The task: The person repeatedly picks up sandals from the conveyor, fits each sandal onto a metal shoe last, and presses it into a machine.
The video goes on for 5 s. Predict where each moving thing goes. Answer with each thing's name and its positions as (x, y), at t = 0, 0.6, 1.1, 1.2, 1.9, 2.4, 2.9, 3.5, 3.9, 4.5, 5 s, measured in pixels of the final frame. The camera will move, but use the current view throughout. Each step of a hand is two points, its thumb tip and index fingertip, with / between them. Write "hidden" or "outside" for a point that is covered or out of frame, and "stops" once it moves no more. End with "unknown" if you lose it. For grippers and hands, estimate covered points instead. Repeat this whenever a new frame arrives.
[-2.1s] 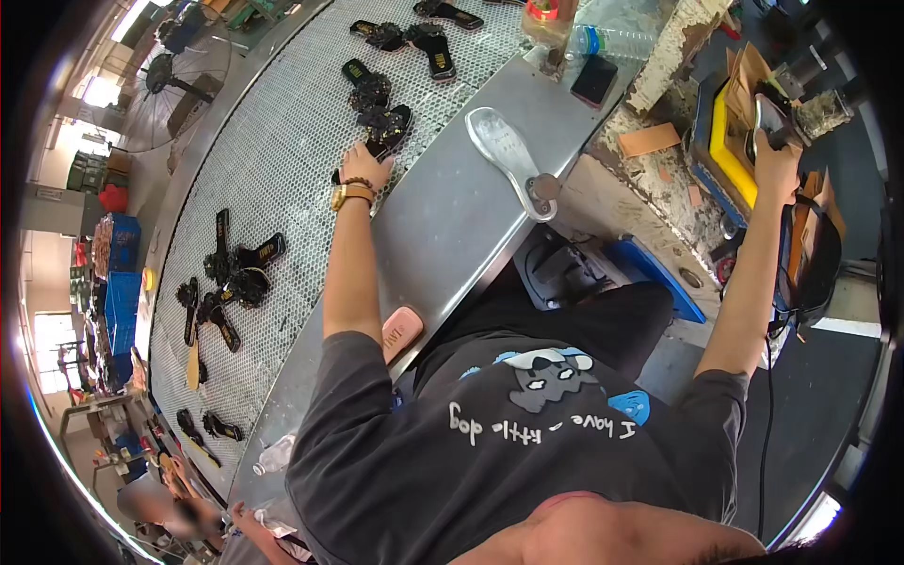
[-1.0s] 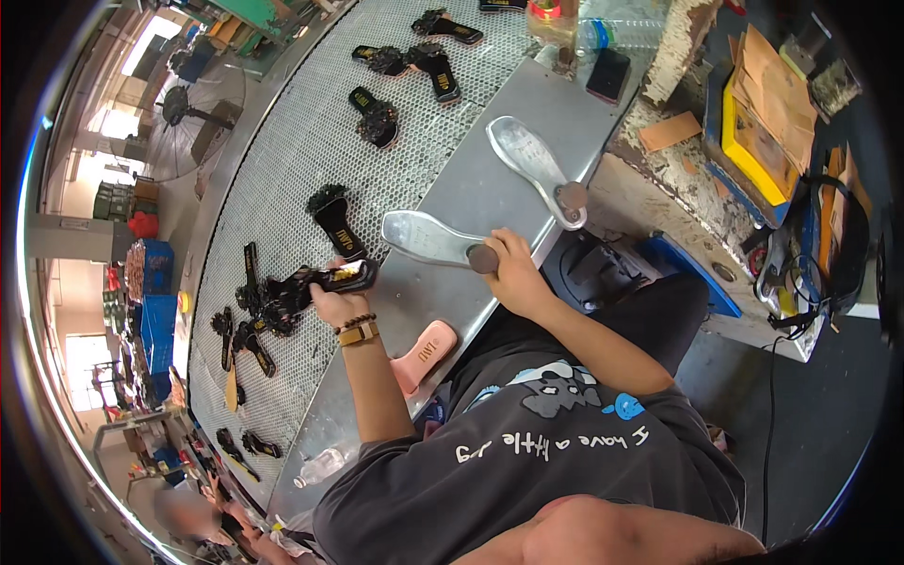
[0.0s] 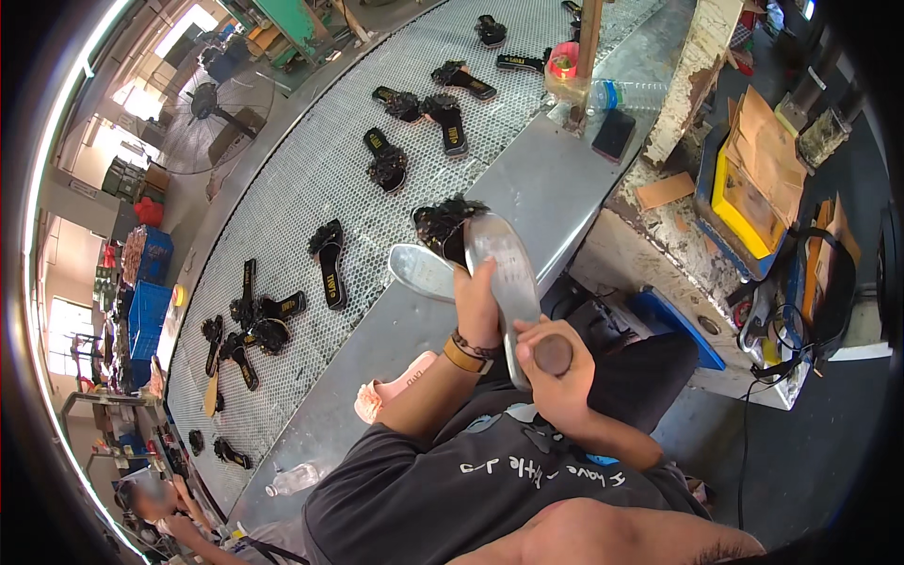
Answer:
metal shoe last: (425, 271) (425, 271) (425, 271) (425, 271) (425, 271) (425, 271) (425, 271) (425, 271) (425, 271) (425, 271) (466, 309)
metal shoe last: (508, 282) (565, 300) (617, 315) (681, 261) (773, 162) (783, 153) (780, 149) (781, 164) (497, 283) (514, 210) (514, 210)
black ruffled sandal: (449, 233) (575, 268) (639, 262) (725, 201) (764, 130) (772, 123) (769, 119) (776, 139) (408, 236) (325, 197) (325, 197)
black ruffled sandal: (384, 160) (384, 160) (384, 160) (384, 160) (384, 160) (361, 172) (365, 180) (579, 339) (476, 239) (380, 290) (442, 257)
left hand: (489, 259)/(484, 241) (573, 318)/(581, 302) (607, 375)/(614, 310) (601, 395)/(628, 355) (600, 354)/(618, 353) (388, 183)/(337, 174) (367, 203)/(314, 181) (579, 372)/(611, 361) (476, 263)/(499, 258) (370, 289)/(382, 277) (436, 281)/(466, 270)
right hand: (519, 346)/(529, 345) (565, 367)/(577, 359) (610, 370)/(632, 335) (672, 313)/(690, 302) (751, 171)/(792, 192) (765, 158)/(801, 178) (770, 163)/(804, 170) (784, 168)/(801, 168) (563, 317)/(567, 301) (508, 294)/(509, 267) (480, 359)/(486, 339)

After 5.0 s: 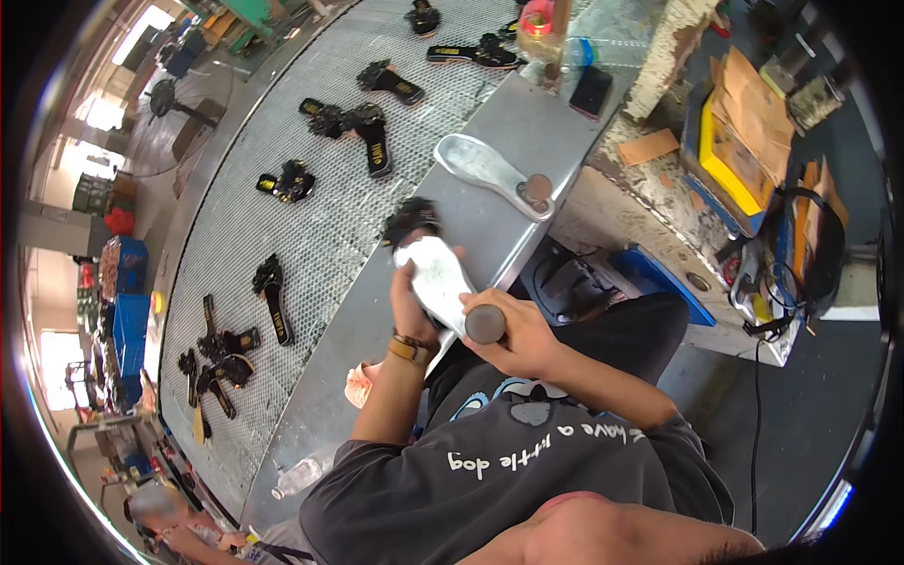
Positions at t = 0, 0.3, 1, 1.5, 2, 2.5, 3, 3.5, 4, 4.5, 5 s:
metal shoe last: (445, 287) (510, 261) (754, 143) (747, 122) (759, 108) (767, 113) (766, 114) (651, 145) (424, 277) (668, 205) (753, 124)
black ruffled sandal: (414, 233) (489, 225) (769, 115) (755, 93) (754, 77) (758, 78) (766, 88) (668, 109) (285, 210) stops
black ruffled sandal: (322, 117) (322, 117) (322, 117) (322, 117) (291, 147) (345, 166) (354, 179) (449, 259) (398, 251) (658, 163) (768, 101)
left hand: (410, 260)/(440, 245) (511, 280)/(513, 246) (571, 376)/(592, 375) (363, 178)/(372, 172) (336, 142)/(315, 133) (302, 150)/(300, 156) (356, 215)/(328, 209) (446, 285)/(459, 267) (414, 294)/(420, 272) (598, 345)/(627, 307) (526, 295)/(544, 287)
right hand: (466, 338)/(469, 316) (514, 322)/(546, 280) (727, 159)/(756, 188) (726, 127)/(762, 159) (758, 125)/(786, 142) (767, 134)/(790, 155) (767, 120)/(785, 143) (654, 169)/(660, 168) (449, 338)/(464, 333) (678, 267)/(679, 247) (729, 136)/(762, 158)

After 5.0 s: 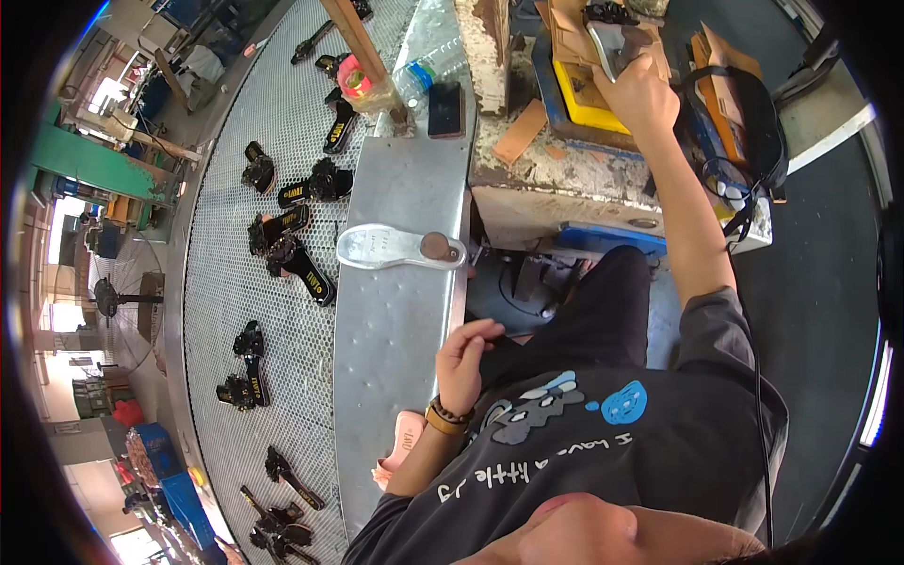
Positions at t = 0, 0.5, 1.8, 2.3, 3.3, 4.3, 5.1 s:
metal shoe last: (614, 45) (617, 32) (378, 360) (388, 344) stops
metal shoe last: (400, 247) (400, 247) (400, 247) (396, 248) (567, 197) (609, 35) (602, 26)
black ruffled sandal: (610, 17) (618, 5) (244, 421) stops
black ruffled sandal: (299, 268) (299, 268) (312, 394) (328, 381) (532, 143) outside outside
left hand: (476, 338)/(489, 322) (344, 273)/(327, 261) (308, 392)/(318, 367) (331, 373)/(344, 351) (541, 331)/(541, 266) (398, 311)/(389, 283) (411, 295)/(392, 274)
right hand: (597, 72)/(643, 72) (610, 49)/(644, 47) (423, 363)/(416, 354) (436, 250)/(436, 231) (592, 241)/(592, 233) (618, 64)/(628, 50) (616, 50)/(629, 47)

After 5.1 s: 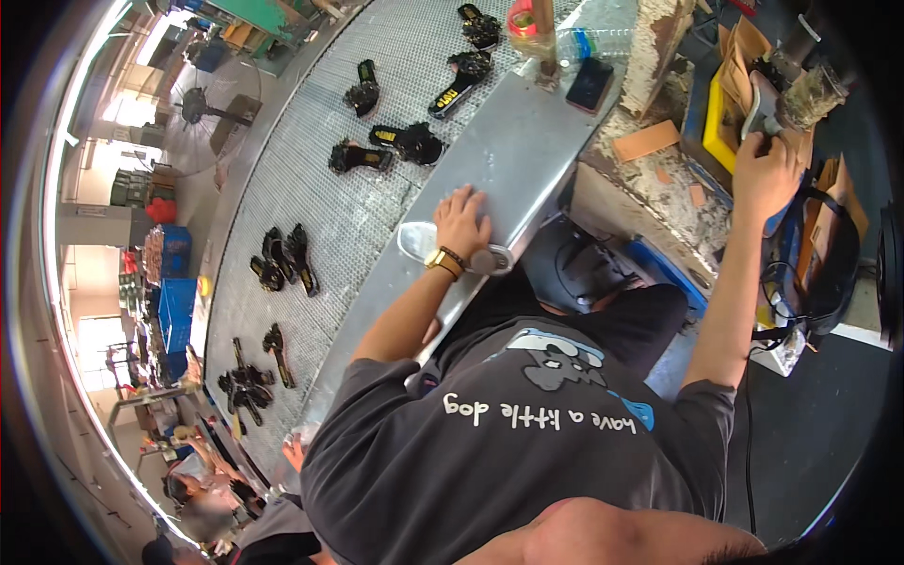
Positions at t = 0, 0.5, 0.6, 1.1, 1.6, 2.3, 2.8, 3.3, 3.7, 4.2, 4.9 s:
metal shoe last: (761, 107) (765, 119) (767, 122) (733, 137) (411, 282) (743, 150) (764, 132) (774, 118) (775, 113) (511, 190) (519, 222)
black ruffled sandal: (763, 76) (754, 74) (760, 76) (729, 94) (289, 250) stops
black ruffled sandal: (360, 157) (354, 160) (353, 162) (334, 204) (337, 244) (745, 104) (765, 96) (765, 85) (766, 84) (495, 133) (344, 266)
black ruffled sandal: (404, 140) (404, 140) (404, 140) (404, 140) (404, 140) (404, 140) (404, 140) (391, 178) (361, 141) (468, 245) (496, 169)
left hand: (485, 219)/(479, 193) (380, 154)/(347, 184) (381, 156)/(347, 180) (360, 206)/(375, 198) (357, 253)/(385, 235) (553, 301)/(583, 290) (491, 244)/(503, 231) (374, 178)/(384, 151) (369, 166)/(371, 164) (459, 236)/(493, 229) (521, 264)/(523, 206)
right hand: (762, 134)/(774, 138) (769, 147)/(787, 156) (767, 143)/(787, 148) (735, 147)/(743, 151) (450, 309)/(447, 289) (703, 179)/(735, 195) (737, 138)/(780, 171) (761, 138)/(788, 150) (773, 115)/(798, 127) (534, 234)/(539, 221) (522, 287)/(562, 244)

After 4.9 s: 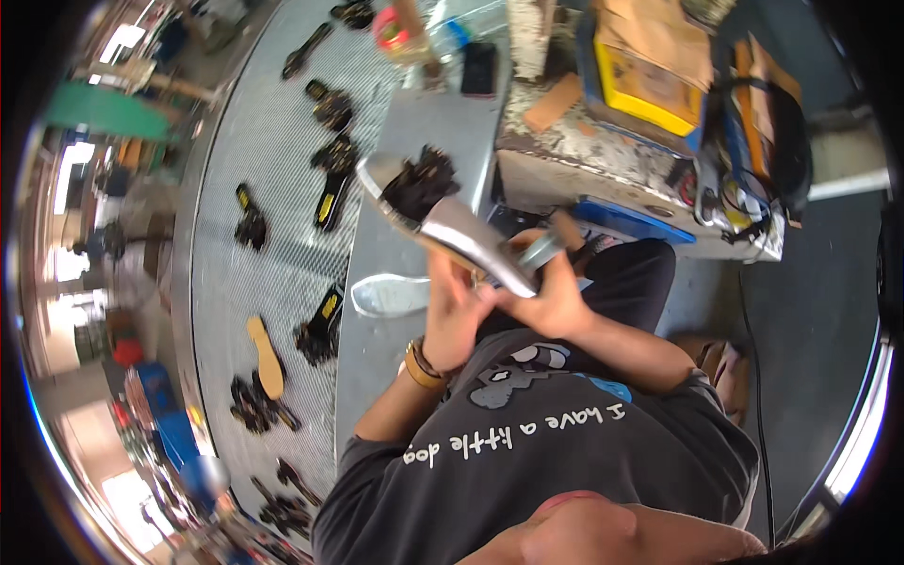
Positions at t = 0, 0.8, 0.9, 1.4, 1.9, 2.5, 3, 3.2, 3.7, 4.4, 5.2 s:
metal shoe last: (395, 295) (395, 295) (395, 295) (395, 295) (404, 297) (649, 75) (680, 41) (677, 30) (688, 31) (676, 48) (429, 269)
metal shoe last: (466, 237) (438, 234) (425, 237) (430, 213) stops
black ruffled sandal: (421, 195) (368, 231) (345, 248) (326, 333) (366, 254) (637, 26) outside outside outside (636, 8) (225, 337)
black ruffled sandal: (249, 218) (249, 218) (249, 218) (249, 218) (249, 218) (249, 218) (249, 218) (249, 218) (218, 245) (442, 320) (354, 244)
left hand: (486, 281)/(464, 219) (355, 250)/(371, 230) (333, 269)/(343, 252) (338, 352)/(334, 321) (381, 283)/(415, 263) (556, 337)/(580, 318) (349, 274)/(347, 263) (276, 271)/(248, 290) (259, 262)/(235, 283) (447, 330)/(486, 308) (428, 275)/(435, 246)
right hand: (495, 300)/(518, 240) (499, 276)/(501, 219) (483, 269)/(484, 219) (477, 276)/(470, 262) (437, 324)/(441, 304) (633, 117)/(674, 123) (654, 58)/(711, 65) (678, 58)/(716, 65) (696, 62)/(724, 65) (681, 53)/(687, 51) (456, 325)/(460, 269)

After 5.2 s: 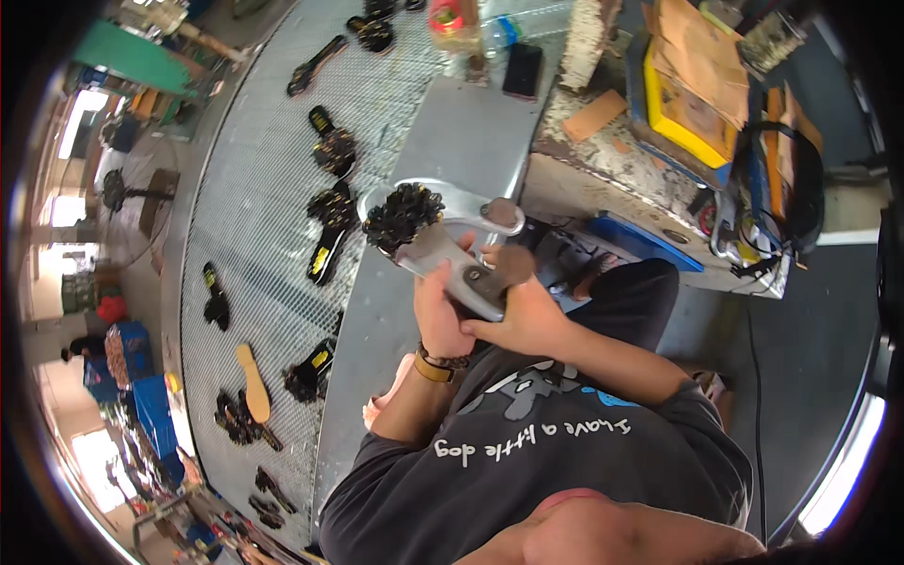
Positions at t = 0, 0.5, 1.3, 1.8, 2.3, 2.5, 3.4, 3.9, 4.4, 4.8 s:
metal shoe last: (452, 264) (709, 94) (719, 57) (720, 57) (489, 174) (422, 304) (707, 77) (716, 58) (704, 40) (677, 39)
black ruffled sandal: (405, 223) (709, 57) (716, 29) (715, 28) (472, 79) (313, 200) (313, 200) (313, 200) hidden hidden
black ruffled sandal: (331, 141) (331, 141) (325, 149) (396, 262) (449, 262) (318, 258) (720, 50) (751, 66) (779, 84) hidden
left hand: (450, 270)/(458, 240) (572, 298)/(589, 276) (352, 173)/(306, 165) (334, 229)/(362, 201) (446, 271)/(476, 255) (332, 270)/(359, 233) (464, 260)/(480, 238) (293, 274)/(275, 259) (334, 243)/(318, 229) (431, 159)/(424, 142)
right hand: (472, 325)/(481, 267) (689, 114)/(729, 129) (718, 82)/(740, 94) (725, 70)/(735, 73) (535, 236)/(536, 228) (474, 332)/(475, 320) (686, 100)/(722, 120) (685, 74)/(727, 85) (689, 86)/(709, 82) (679, 93)/(705, 88)

